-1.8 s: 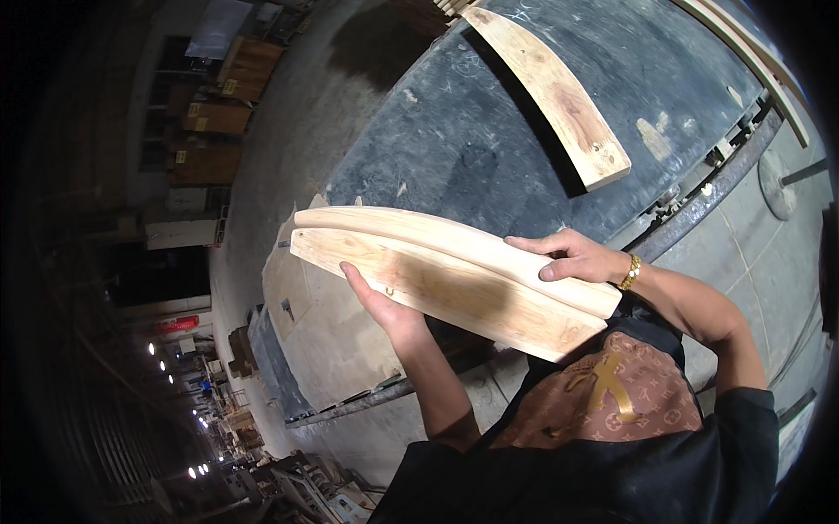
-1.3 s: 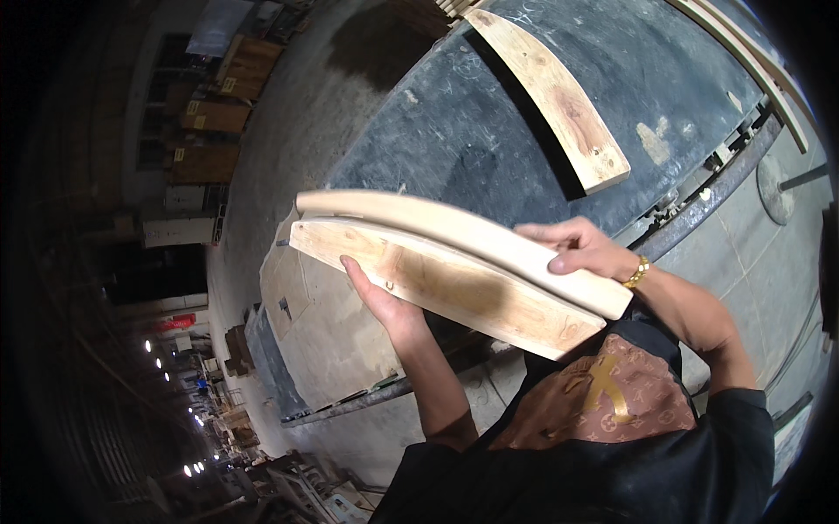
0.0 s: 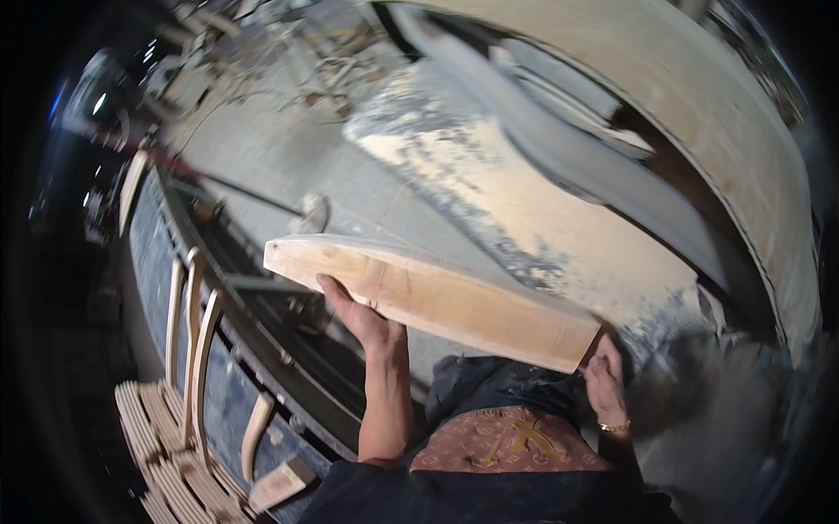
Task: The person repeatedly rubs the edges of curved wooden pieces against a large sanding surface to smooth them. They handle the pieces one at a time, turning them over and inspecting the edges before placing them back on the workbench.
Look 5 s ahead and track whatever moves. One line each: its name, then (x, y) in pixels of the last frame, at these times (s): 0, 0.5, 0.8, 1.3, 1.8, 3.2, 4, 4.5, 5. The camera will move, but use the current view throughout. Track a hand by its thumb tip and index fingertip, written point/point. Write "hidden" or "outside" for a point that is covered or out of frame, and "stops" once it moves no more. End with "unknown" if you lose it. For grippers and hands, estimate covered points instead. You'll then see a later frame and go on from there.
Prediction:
wide curved wooden block: (433, 300) (588, 253) (576, 255) (557, 249) (550, 244) (344, 311) (290, 390) (544, 294) (605, 286)
left hand: (321, 281)/(335, 251) (553, 195)/(558, 204) (543, 186)/(549, 198) (524, 179)/(532, 190) (515, 176)/(523, 186) (310, 339)/(321, 299) (243, 423)/(243, 393) (475, 219)/(487, 213) (571, 202)/(577, 204)
right hand: (596, 357)/(589, 321) (671, 367)/(672, 349) (668, 361)/(671, 345) (676, 351)/(673, 329) (674, 350)/(669, 325) (507, 348)/(500, 296) (408, 385)/(402, 335) (631, 392)/(631, 366) (657, 396)/(658, 385)

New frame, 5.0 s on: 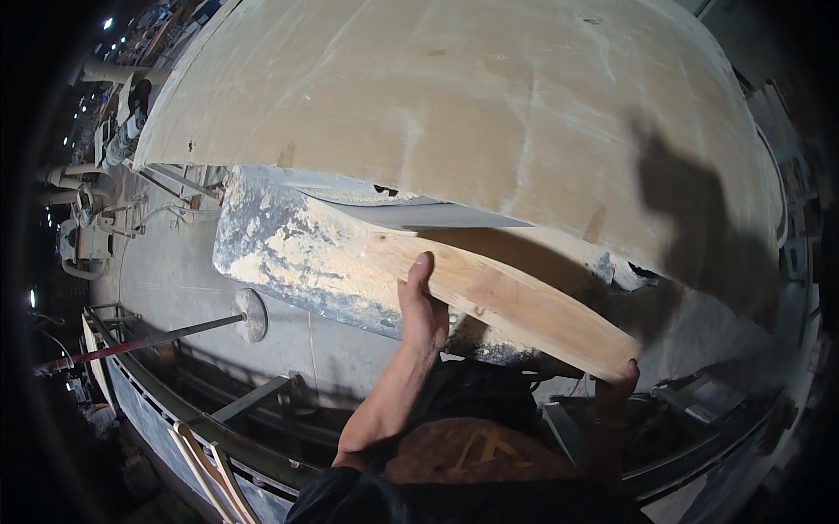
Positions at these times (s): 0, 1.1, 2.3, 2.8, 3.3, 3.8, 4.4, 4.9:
wide curved wooden block: (509, 301) (485, 282) (431, 275) (408, 270) (339, 301) outside outside outside
left hand: (419, 257)/(433, 242) (393, 254)/(408, 242) (330, 251)/(346, 237) (311, 249)/(331, 238) (232, 325)/(245, 307) outside outside outside
right hand: (623, 361)/(622, 344) (653, 308)/(634, 293) (619, 297)/(602, 282) (600, 299)/(589, 277) (493, 285)/(474, 277) (350, 448)/(340, 447) (333, 522)/(321, 516) outside

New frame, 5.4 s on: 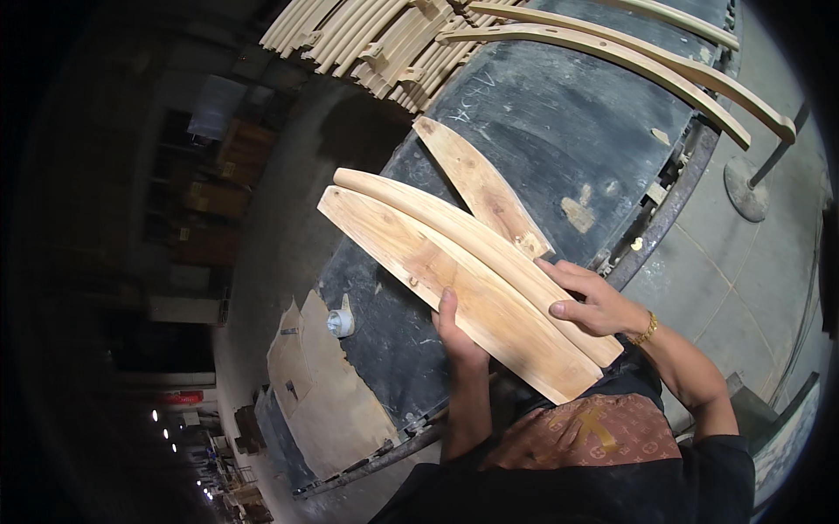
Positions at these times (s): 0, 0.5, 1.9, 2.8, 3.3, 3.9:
wide curved wooden block: (450, 284) (454, 302) hidden (448, 325) stops
narrow curved wooden rail: (482, 245) (496, 260) (501, 282) (492, 288) stops
left hand: (448, 293)/(450, 268) (416, 281)/(433, 255) unknown
right hand: (555, 309)/(537, 260) (536, 291)/(509, 251) (527, 305)/(497, 266) (521, 311)/(491, 274) stops

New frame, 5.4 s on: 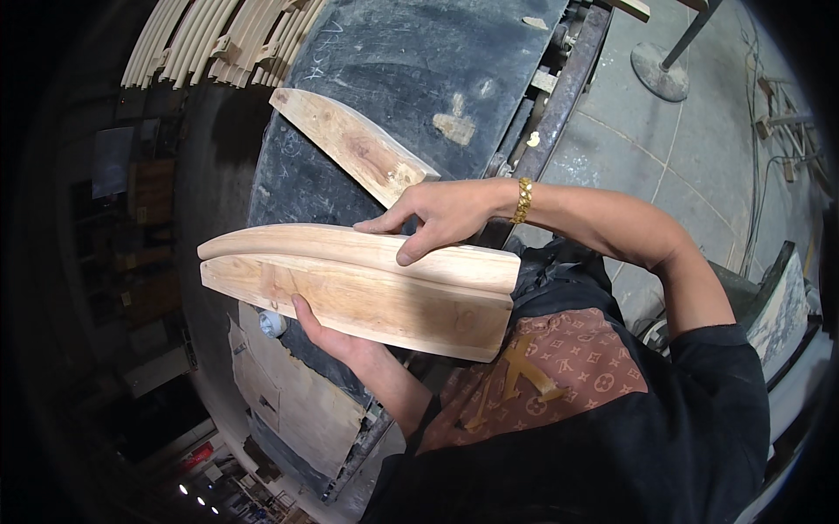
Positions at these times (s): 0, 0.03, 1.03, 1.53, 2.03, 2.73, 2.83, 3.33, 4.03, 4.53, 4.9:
wide curved wooden block: (349, 300) (348, 300) (343, 299) (312, 305) (301, 302) stops
narrow curved wooden rail: (357, 248) (356, 248) (341, 248) (303, 250) (281, 250) (290, 254) (291, 254) (296, 248) (288, 245) stops
right hand: (407, 260)/(359, 231) (406, 261)/(358, 231) (406, 266)/(359, 230) (407, 267)/(358, 230) (410, 283)/(324, 223) (413, 278)/(310, 225) (417, 277)/(314, 226) (416, 277)/(328, 216) (421, 273)/(336, 219) stops

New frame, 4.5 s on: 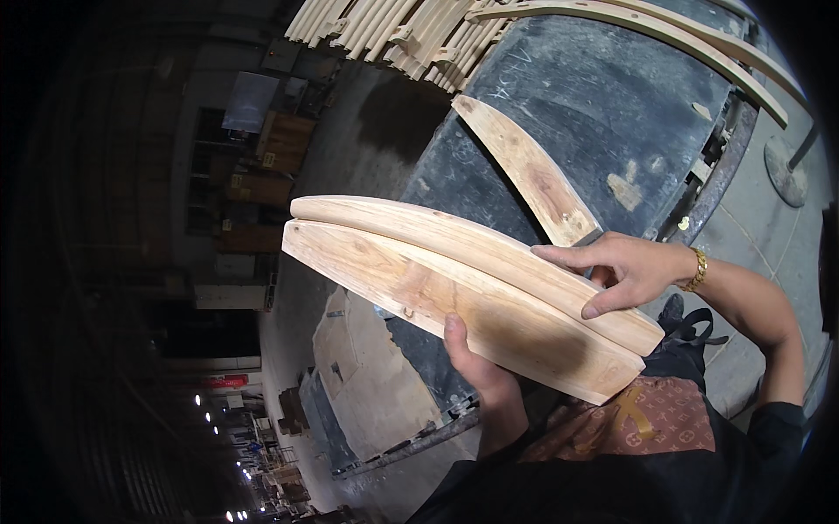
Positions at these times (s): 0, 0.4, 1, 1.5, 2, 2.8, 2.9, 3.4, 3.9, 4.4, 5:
wide curved wooden block: (458, 305) (458, 307) (458, 307) (422, 304) (389, 414) (465, 379) (467, 375) (440, 235) (458, 197) (455, 208) (447, 223)
narrow curved wooden rail: (481, 250) (484, 249) (485, 254) (445, 246) (519, 433) (569, 388) (557, 387) (477, 187) (500, 155) (499, 171) (500, 196)
left hand: (449, 318)/(457, 283) (449, 319)/(457, 284) (448, 324)/(452, 283) (416, 332)/(421, 276) (352, 442)/(299, 437) (403, 495)/(402, 513) (391, 481)/(375, 504) (363, 198)/(388, 160) (390, 143)/(415, 119) (394, 164)/(422, 136) (395, 181)/(427, 153)
right hand: (592, 315)/(537, 247) (592, 316)/(541, 245) (591, 318)/(539, 252) (578, 300)/(522, 252) (539, 460)/(550, 414) (571, 467)/(572, 405) (565, 461)/(560, 405) (514, 230)/(490, 146) (510, 173)/(498, 109) (525, 203)/(507, 135) (519, 238)/(501, 155)

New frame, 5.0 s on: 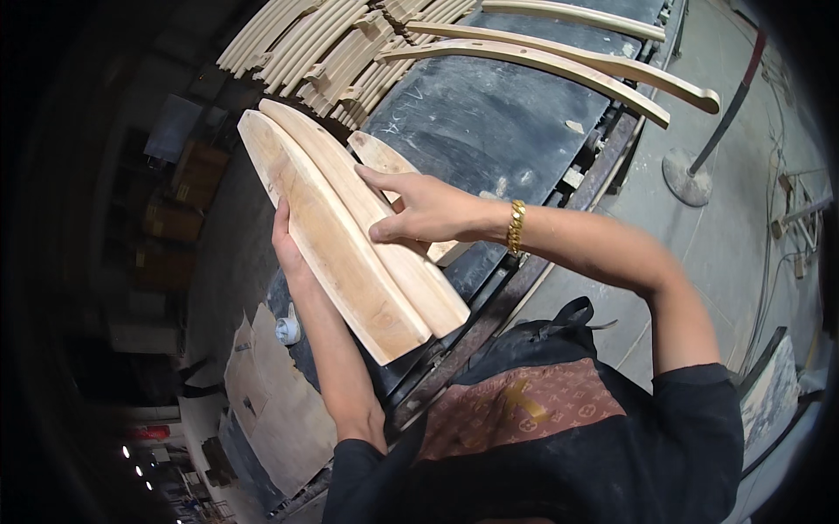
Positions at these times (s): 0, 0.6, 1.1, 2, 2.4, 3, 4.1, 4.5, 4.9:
wide curved wooden block: (328, 236) (314, 248) (332, 257) (334, 256) (336, 259) (336, 263) (339, 267) (301, 259) (448, 247)
narrow curved wooden rail: (363, 203) (351, 215) (366, 218) (364, 222) (365, 224) (366, 229) (372, 233) (382, 264) (420, 322)
left hand: (285, 199)/(313, 176) (276, 207)/(308, 184) (283, 208)/(312, 189) (290, 216)/(317, 198) (293, 219)/(317, 201) (293, 225)/(318, 206) (298, 228)/(322, 211) (240, 247)/(258, 214) (364, 203)/(404, 147)
right hand: (376, 234)/(368, 172) (372, 252)/(363, 175) (387, 248)/(375, 182) (385, 251)/(375, 189) (384, 251)/(375, 189) (387, 255)/(374, 196) (391, 252)/(377, 204) (393, 280)/(391, 271) (503, 401)/(572, 339)

